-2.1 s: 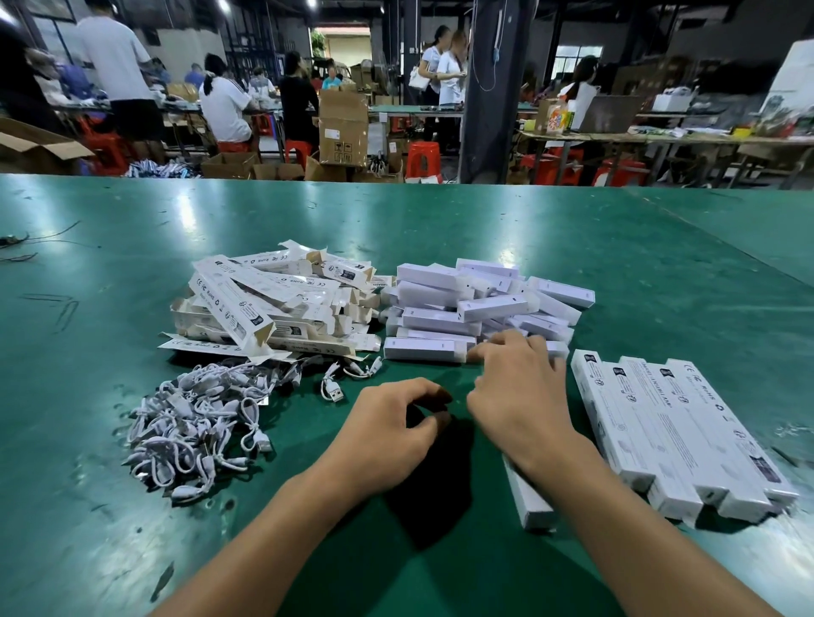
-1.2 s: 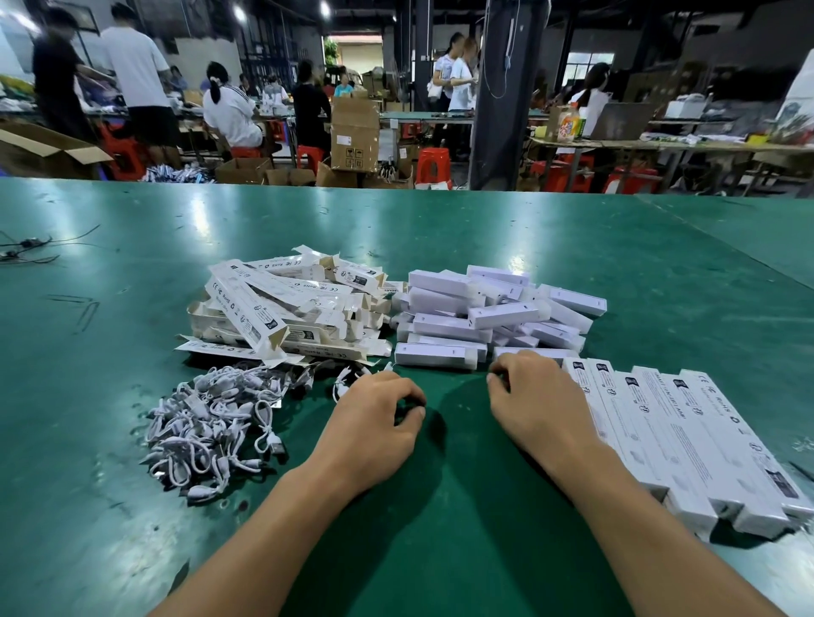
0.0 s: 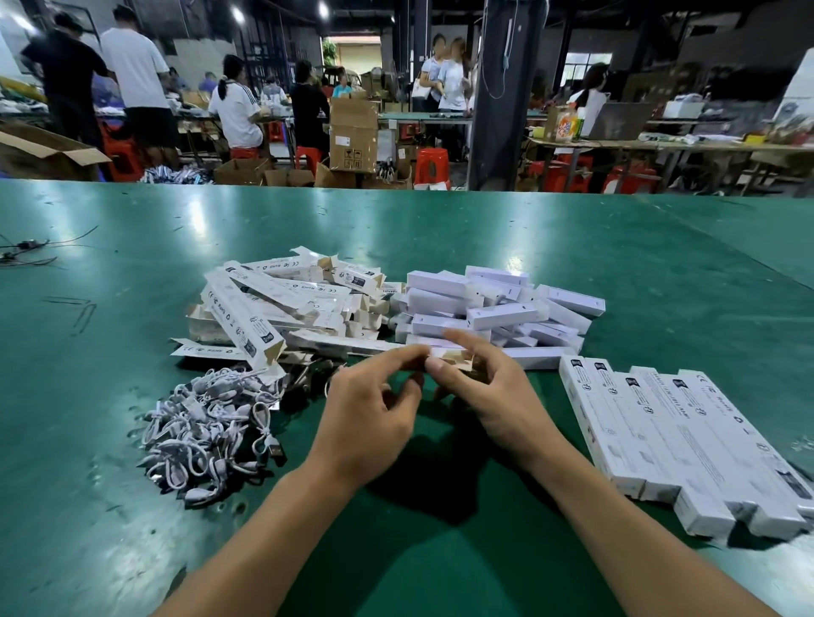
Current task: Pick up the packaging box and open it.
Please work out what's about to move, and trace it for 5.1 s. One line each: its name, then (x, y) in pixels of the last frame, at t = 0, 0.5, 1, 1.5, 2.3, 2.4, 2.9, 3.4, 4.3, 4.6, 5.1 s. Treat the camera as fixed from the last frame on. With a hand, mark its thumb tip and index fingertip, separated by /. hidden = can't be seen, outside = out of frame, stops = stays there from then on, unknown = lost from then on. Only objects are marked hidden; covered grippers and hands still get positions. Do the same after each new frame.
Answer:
white printed packaging box: (369, 347) (374, 324) (370, 308) (355, 305) (363, 323) (373, 324) (392, 329) (389, 327) (365, 323) (413, 344) (417, 357)
lavender rectangular device: (436, 350) (436, 350) (436, 350) (436, 350) (436, 350) (436, 350) (436, 350) (436, 350) (436, 350) (445, 356) (466, 360)
left hand: (415, 378)/(432, 343) (410, 340)/(422, 352) (403, 335)/(414, 342) (391, 332)/(396, 331) (385, 330)/(397, 342) (387, 331)/(405, 346) (397, 332)/(419, 347) (397, 335)/(412, 349) (379, 348)/(376, 341) (411, 376)/(392, 354) (406, 374)/(389, 383)
right hand: (430, 364)/(436, 335) (431, 353)/(426, 352) (419, 368)/(420, 347) (425, 359)/(424, 361) (413, 369)/(415, 354) (417, 362)/(424, 352) (426, 355)/(427, 346) (426, 356)/(427, 347) (430, 383)/(434, 354) (446, 383)/(461, 337) (468, 357)/(474, 338)

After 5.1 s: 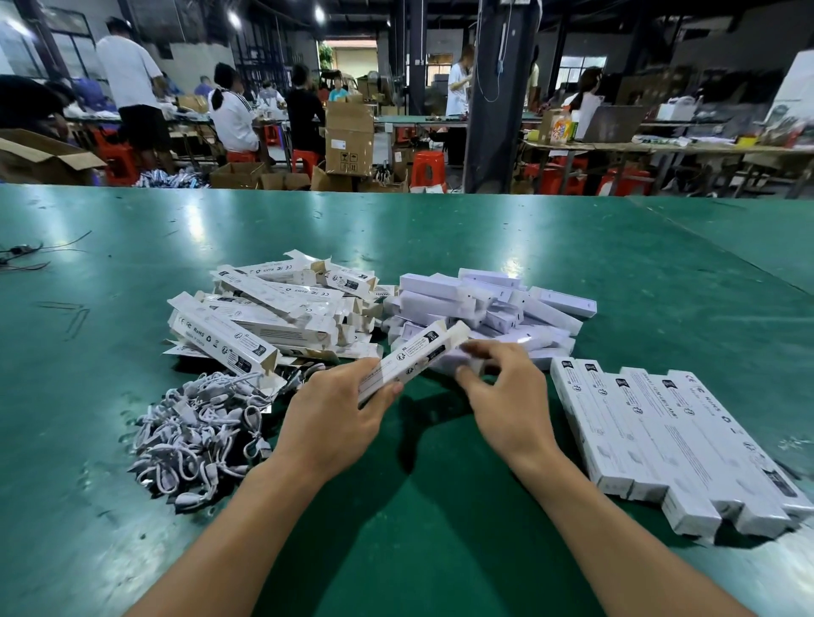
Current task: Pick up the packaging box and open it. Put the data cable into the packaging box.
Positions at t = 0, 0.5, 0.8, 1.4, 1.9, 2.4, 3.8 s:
white printed packaging box: (407, 360) (403, 364) (406, 364) (420, 373) (415, 365) (410, 359) (387, 361)
lavender rectangular device: (454, 363) (498, 320) (498, 330) (486, 341) (468, 338) hidden hidden
left hand: (397, 376)/(380, 385) (395, 379)/(383, 369) (401, 381)/(389, 365) (412, 393)/(404, 365) (407, 387)/(393, 364) (404, 376)/(392, 360) (380, 407)/(371, 369)
right hand: (459, 359)/(464, 341) (546, 315)/(542, 310) (546, 317)/(542, 307) (506, 318)/(505, 325) (475, 330)/(475, 339) (466, 326)/(461, 327) (403, 410)/(406, 380)

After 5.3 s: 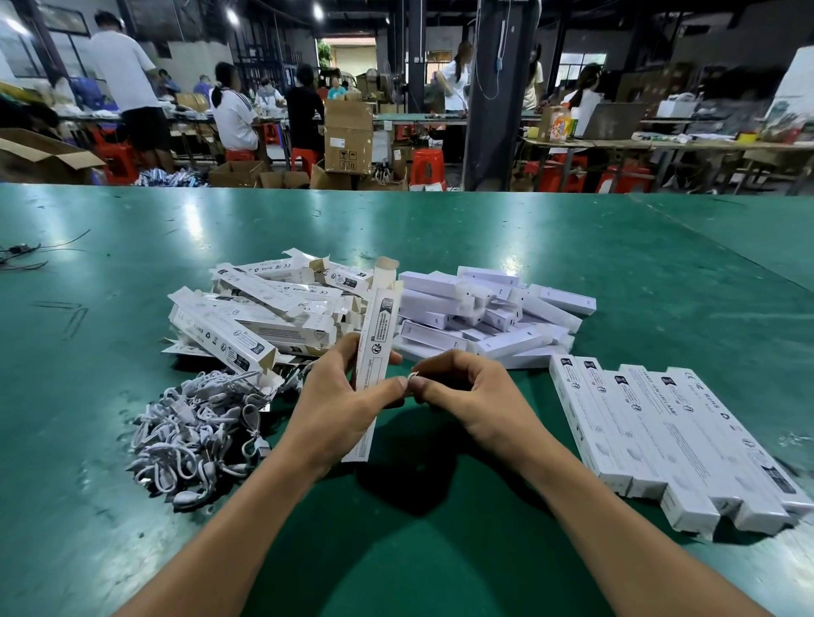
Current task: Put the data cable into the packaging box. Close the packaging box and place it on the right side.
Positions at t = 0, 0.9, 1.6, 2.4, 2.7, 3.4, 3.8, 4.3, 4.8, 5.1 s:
white printed packaging box: (374, 356) (405, 375) (409, 371) (412, 364) (419, 366) (404, 403) (401, 405) (401, 401) (444, 372) (486, 379)
coiled white data cable: (413, 378) (456, 327) hidden hidden hidden hidden hidden hidden hidden hidden
left hand: (409, 383)/(395, 357) (429, 395)/(408, 392) (427, 388)/(410, 388) (422, 386)/(393, 403) (424, 385)/(417, 386) (424, 374)/(427, 400) (426, 373)/(426, 403) (412, 357)/(421, 374) (400, 347)/(441, 386) (380, 345)/(414, 385)
right hand: (411, 383)/(413, 377) (456, 330)/(453, 323) (459, 334)/(455, 307) (451, 331)/(447, 332) (451, 336)/(441, 315) (462, 325)/(448, 326) (467, 329)/(452, 335) (431, 346)/(440, 322) (438, 380)/(443, 327) (453, 399)/(457, 366)

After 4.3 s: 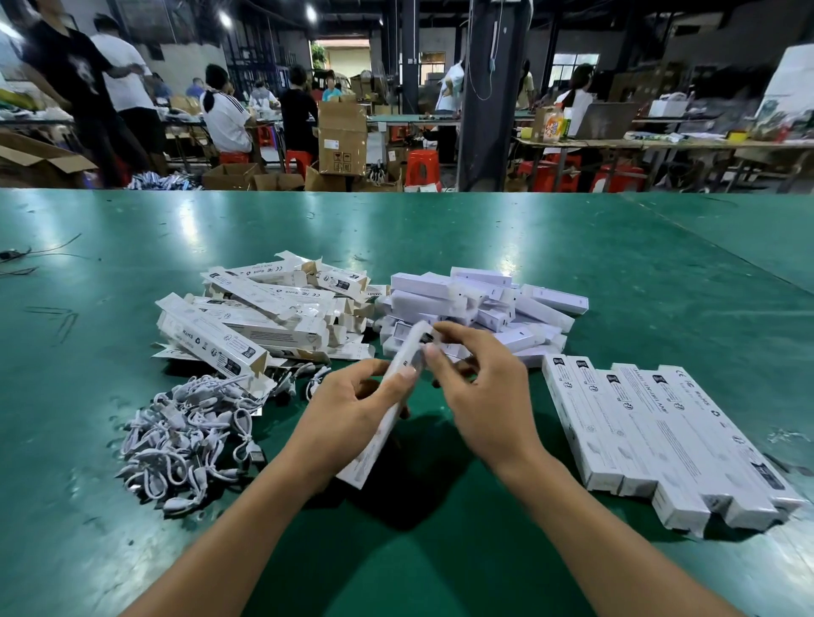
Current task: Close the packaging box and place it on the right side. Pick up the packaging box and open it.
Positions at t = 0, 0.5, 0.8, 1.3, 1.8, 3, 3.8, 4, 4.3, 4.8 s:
white printed packaging box: (387, 405) (432, 374) (474, 380) (542, 390) (572, 433) stops
white printed packaging box: (212, 338) (212, 338) (212, 338) (212, 338) (212, 338) (200, 342) (330, 367) (332, 370) (406, 307) (327, 333)
left hand: (403, 360)/(413, 376) (391, 349)/(432, 388) (371, 348)/(406, 387) (373, 351)/(398, 390) (387, 375)/(394, 392) (312, 364)/(326, 346) (434, 397)/(434, 396) (432, 398)/(434, 386) (387, 358)/(390, 361) (371, 339)/(379, 331)
right hand: (422, 347)/(431, 323) (429, 382)/(435, 329) (445, 400)/(449, 367) (459, 380)/(461, 379) (423, 386)/(446, 406) (388, 409)/(415, 428) (416, 417)/(389, 357) (412, 409)/(394, 358) (476, 325)/(480, 313) (400, 366)/(406, 337)

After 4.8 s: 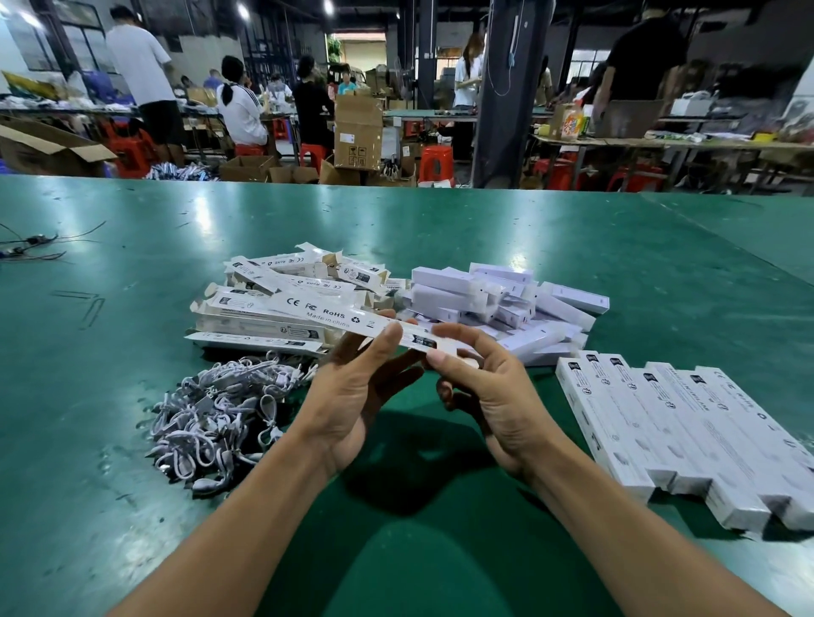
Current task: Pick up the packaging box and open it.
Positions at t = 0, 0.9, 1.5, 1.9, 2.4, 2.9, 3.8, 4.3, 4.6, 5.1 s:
white printed packaging box: (359, 322) (353, 320) (356, 320) (359, 324) (366, 326) (371, 325) (374, 324) (380, 335) (379, 337) (370, 349)
left hand: (398, 330)/(403, 323) (386, 331)/(386, 315) (386, 332)/(388, 318) (385, 326)/(391, 330) (378, 321)/(385, 334) (387, 324)/(393, 335) (386, 324)/(395, 333) (391, 331)/(410, 343) (389, 330)/(403, 338) (405, 344)/(390, 328)
right hand: (426, 357)/(431, 329) (436, 344)/(447, 330) (431, 349)/(440, 342) (436, 340)/(431, 339) (427, 351)/(425, 334) (433, 340)/(439, 325) (436, 341)/(437, 338) (428, 348)/(416, 345) (428, 351)/(420, 345) (463, 378)/(457, 345)

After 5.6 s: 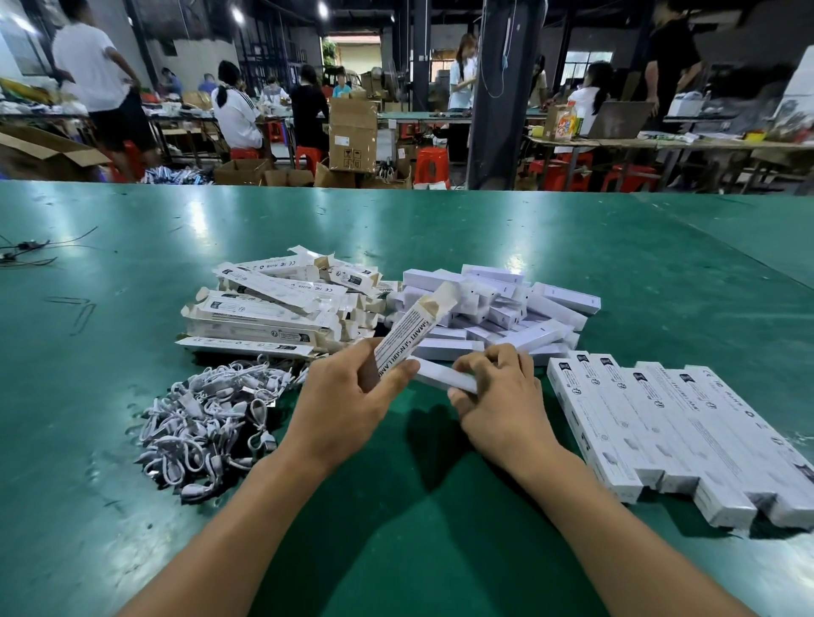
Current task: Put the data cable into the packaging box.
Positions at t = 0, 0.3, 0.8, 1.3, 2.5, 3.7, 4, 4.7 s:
white printed packaging box: (404, 337) (407, 360) (400, 365) (399, 366) (409, 369) (412, 359) stops
lavender rectangular device: (444, 377) (453, 362) (485, 328) (481, 340) (455, 341) (456, 326) stops
left hand: (413, 358)/(377, 383) (414, 380)/(378, 394) (406, 378)/(372, 393) (407, 380)/(373, 396) (410, 383)/(376, 401) (422, 377)/(401, 379) (416, 375)/(400, 364) (422, 376)/(398, 344)
right hand: (448, 387)/(455, 364) (454, 361)/(463, 345) (520, 316)/(504, 325) (515, 325)/(503, 317) (451, 332)/(449, 336) (455, 330)/(453, 333) (457, 333)/(450, 326) (448, 340)/(446, 326)

